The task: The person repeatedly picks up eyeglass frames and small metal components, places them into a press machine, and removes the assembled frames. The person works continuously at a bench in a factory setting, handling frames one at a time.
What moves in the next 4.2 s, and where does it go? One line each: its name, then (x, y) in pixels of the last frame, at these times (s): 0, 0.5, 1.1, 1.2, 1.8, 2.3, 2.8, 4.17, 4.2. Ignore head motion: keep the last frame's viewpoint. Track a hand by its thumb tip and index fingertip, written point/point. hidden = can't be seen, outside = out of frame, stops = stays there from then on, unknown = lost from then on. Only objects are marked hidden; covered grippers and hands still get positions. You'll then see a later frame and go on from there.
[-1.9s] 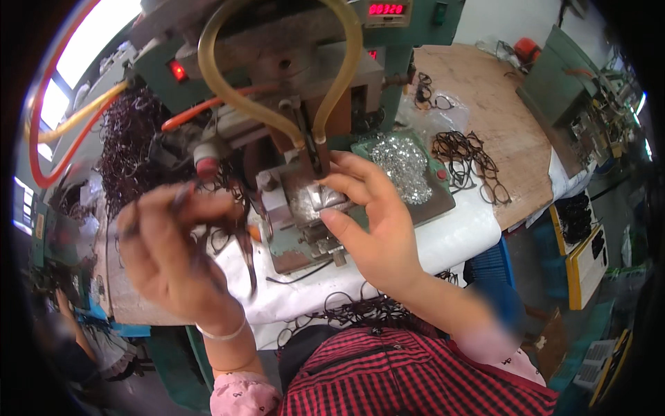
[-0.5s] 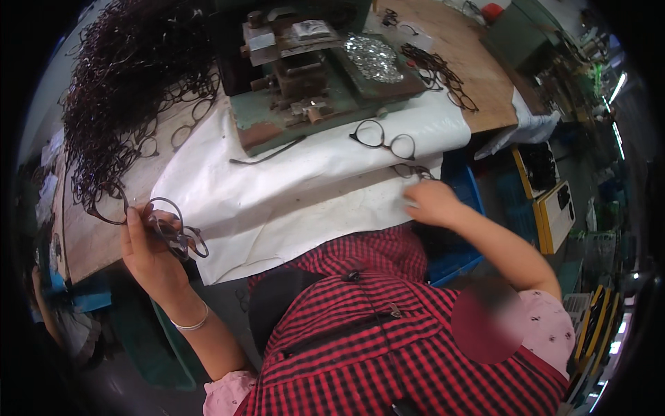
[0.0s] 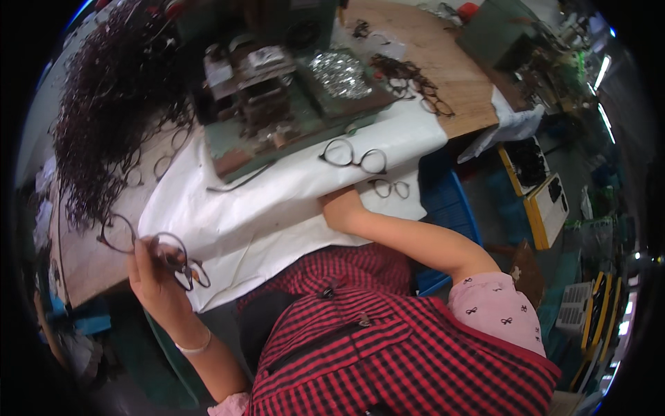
white cloth sheet: (296, 203) (356, 171) (282, 151) stops
dark round eyeglass frame: (146, 244) (225, 190) (293, 144) (289, 126) (289, 126) (285, 119) (268, 138) (280, 104) (276, 102)
left hand: (135, 246)/(150, 241) (223, 203)/(242, 206) (284, 103)/(304, 124) (284, 102)/(303, 122) (279, 84)/(298, 104) (277, 154)/(298, 137) (261, 155)/(273, 146) (293, 92)/(294, 68) (292, 90)/(293, 57)
right hand: (325, 204)/(325, 191) (344, 212)/(343, 208) (349, 84)/(350, 81) (348, 83)/(348, 79) (357, 77)/(355, 72) (320, 78)/(321, 74) (275, 60)/(277, 53) (336, 79)/(339, 75) (335, 80)/(337, 77)

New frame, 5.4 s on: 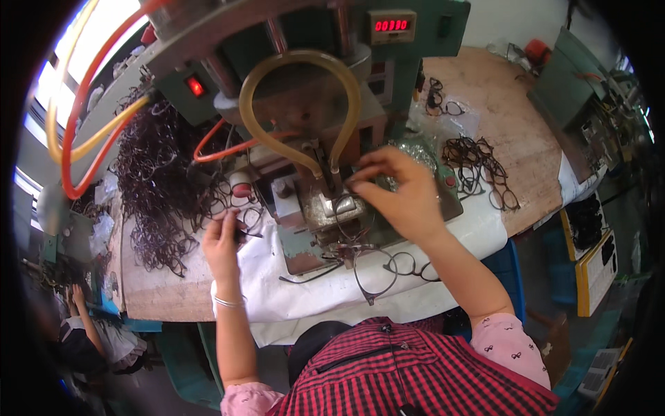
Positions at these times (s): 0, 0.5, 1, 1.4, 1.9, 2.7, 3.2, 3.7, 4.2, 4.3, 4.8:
dark round eyeglass frame: (237, 220) (188, 172) (359, 247) (362, 256) (362, 256) (362, 256) (362, 256) hidden hidden hidden hidden
dark round eyeglass frame: hidden hidden (242, 231) (242, 231) (237, 230) (199, 213) (364, 246) stops
dark round eyeglass frame: hidden hidden hidden hidden hidden hidden hidden hidden (230, 200) (225, 198) (240, 222)
left hand: (228, 214)/(234, 212) (193, 177)/(201, 157) (345, 227)/(373, 240) (317, 292)/(314, 273) (243, 230)/(240, 226) (214, 239)/(203, 224) (341, 256)/(340, 266) (350, 265)/(354, 263) (225, 209)/(220, 198) (230, 208)/(223, 205) (214, 238)/(231, 217)
right hand: (360, 186)/(361, 165) (334, 194)/(341, 161) (414, 183)/(415, 176) (429, 192)/(427, 184) (426, 199)/(425, 191) (336, 196)/(345, 158) (414, 190)/(416, 182) (419, 175)/(419, 170) (405, 184)/(405, 177) (422, 194)/(423, 187) (350, 196)/(357, 169)

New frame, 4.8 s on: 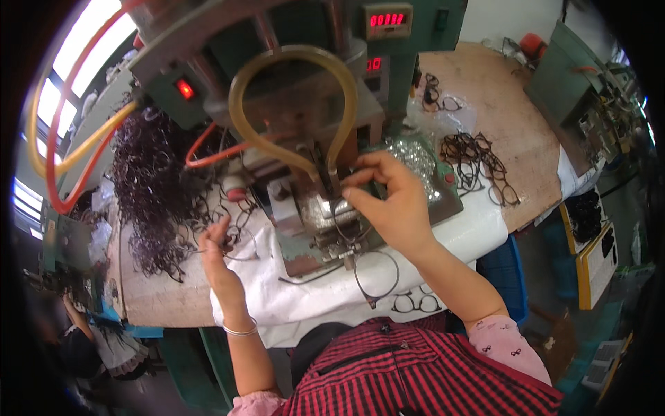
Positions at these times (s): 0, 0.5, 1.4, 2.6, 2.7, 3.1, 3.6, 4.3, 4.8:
dark round eyeglass frame: (235, 227) (306, 273) (335, 305) stops
dark round eyeglass frame: hidden hidden hidden (206, 246) (222, 252) (204, 260) (364, 250) (358, 254) (358, 254)
left hand: (209, 243)/(226, 221) (273, 266)/(308, 237) (229, 270)/(227, 264) (197, 236)/(201, 241) (221, 246)/(219, 252) (201, 253)/(195, 251) (361, 254)/(355, 260) (165, 264)/(157, 255) (218, 235)/(217, 241)
right hand: (347, 197)/(354, 168) (378, 199)/(376, 178) (430, 181)/(426, 176) (334, 195)/(343, 158) (336, 212)/(342, 163) (440, 209)/(442, 193) (420, 172)/(423, 169) (417, 173)/(416, 166) (417, 203)/(415, 197)

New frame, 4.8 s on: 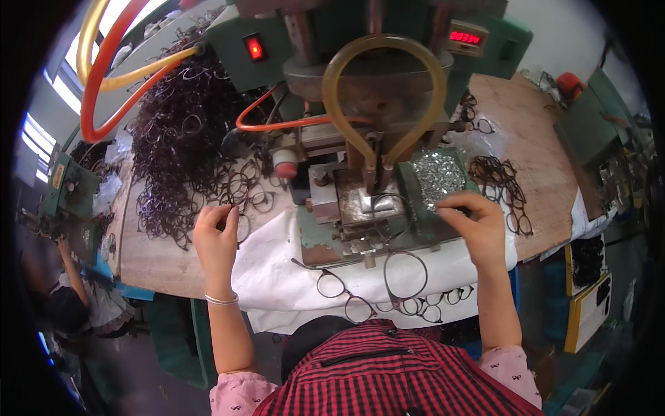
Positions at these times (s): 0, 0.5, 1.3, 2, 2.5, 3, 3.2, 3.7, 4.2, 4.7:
dark round eyeglass frame: (235, 222) (208, 203) (391, 248) (393, 252) (393, 252) (393, 252) (393, 252) hidden hidden hidden
dark round eyeglass frame: hidden hidden hidden (246, 197) (260, 218) (219, 160) (376, 291) (390, 249) (405, 274) (405, 274)
dark round eyeglass frame: hidden hidden hidden hidden hidden hidden hidden hidden (246, 187) (244, 206)
left hand: (235, 211)/(232, 217) (223, 202)/(220, 182) (380, 230)/(393, 242) (244, 204)/(243, 195) (248, 204)/(251, 204) (240, 177)/(244, 160) (353, 251)/(374, 258) (375, 227)/(392, 243) (246, 183)/(247, 176) (234, 184)/(238, 185)
right hand: (443, 213)/(442, 207) (373, 191)/(386, 155) (446, 183)/(448, 179) (438, 189)/(438, 181) (387, 186)/(392, 163) (373, 195)/(383, 157) (432, 198)/(437, 183) (438, 184)/(441, 182) (429, 188)/(427, 180) (427, 206)/(426, 196)

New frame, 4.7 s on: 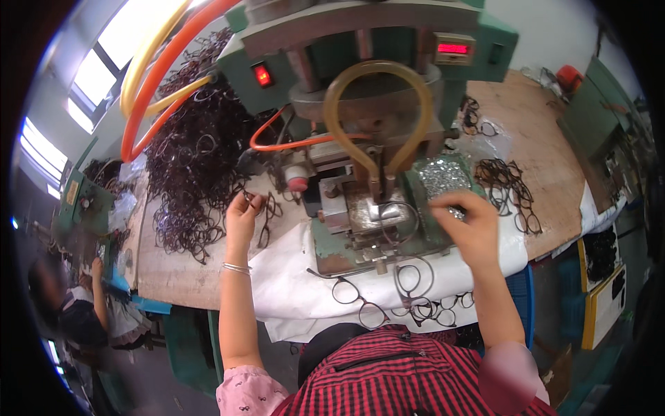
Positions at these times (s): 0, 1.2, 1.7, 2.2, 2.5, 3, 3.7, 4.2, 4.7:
dark round eyeglass frame: (265, 216) (398, 247) (397, 251) (397, 254) (397, 254) (397, 254) hidden hidden hidden
dark round eyeglass frame: hidden (250, 209) (250, 209) (250, 209) (295, 230) (252, 160) (399, 253) (399, 258) (419, 248)
left hand: (256, 195)/(259, 197) (398, 257)/(396, 264) (401, 277)/(387, 253) (374, 366)/(376, 363) (283, 227)/(306, 234) (265, 167)/(276, 141) (389, 235)/(414, 250) (378, 256)/(392, 267) (243, 202)/(244, 199)
right hand: (437, 211)/(436, 203) (445, 200)/(450, 194) (447, 186)/(448, 180) (449, 193)/(449, 187) (439, 200)/(437, 192) (379, 197)/(391, 171) (454, 200)/(457, 197) (428, 184)/(430, 178) (443, 188)/(442, 181)

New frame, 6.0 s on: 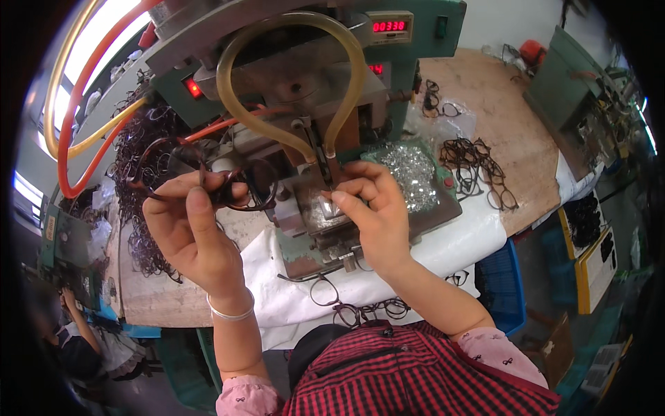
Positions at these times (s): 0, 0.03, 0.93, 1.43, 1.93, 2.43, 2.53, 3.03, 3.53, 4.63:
dark round eyeglass frame: (205, 177) (204, 177) (365, 248) (388, 277) stops
dark round eyeglass frame: hidden hidden hidden hidden (206, 243) (185, 237) (182, 230) (192, 174) (205, 163) (301, 277)
left hand: (193, 193)/(190, 184) (194, 193)/(190, 183) (354, 258)/(358, 260) (180, 248)/(175, 249) (208, 232)/(208, 239) (173, 229)/(177, 230) (167, 236)/(171, 231) (196, 186)/(192, 180) (208, 178)/(201, 180) (295, 296)/(274, 295)
right hand: (336, 196)/(346, 171) (337, 195)/(346, 171) (396, 190)/(394, 180) (411, 171)/(409, 164) (418, 184)/(417, 177) (338, 202)/(347, 162) (340, 195)/(351, 153) (335, 199)/(349, 160) (335, 195)/(348, 167) (339, 220)/(339, 215)

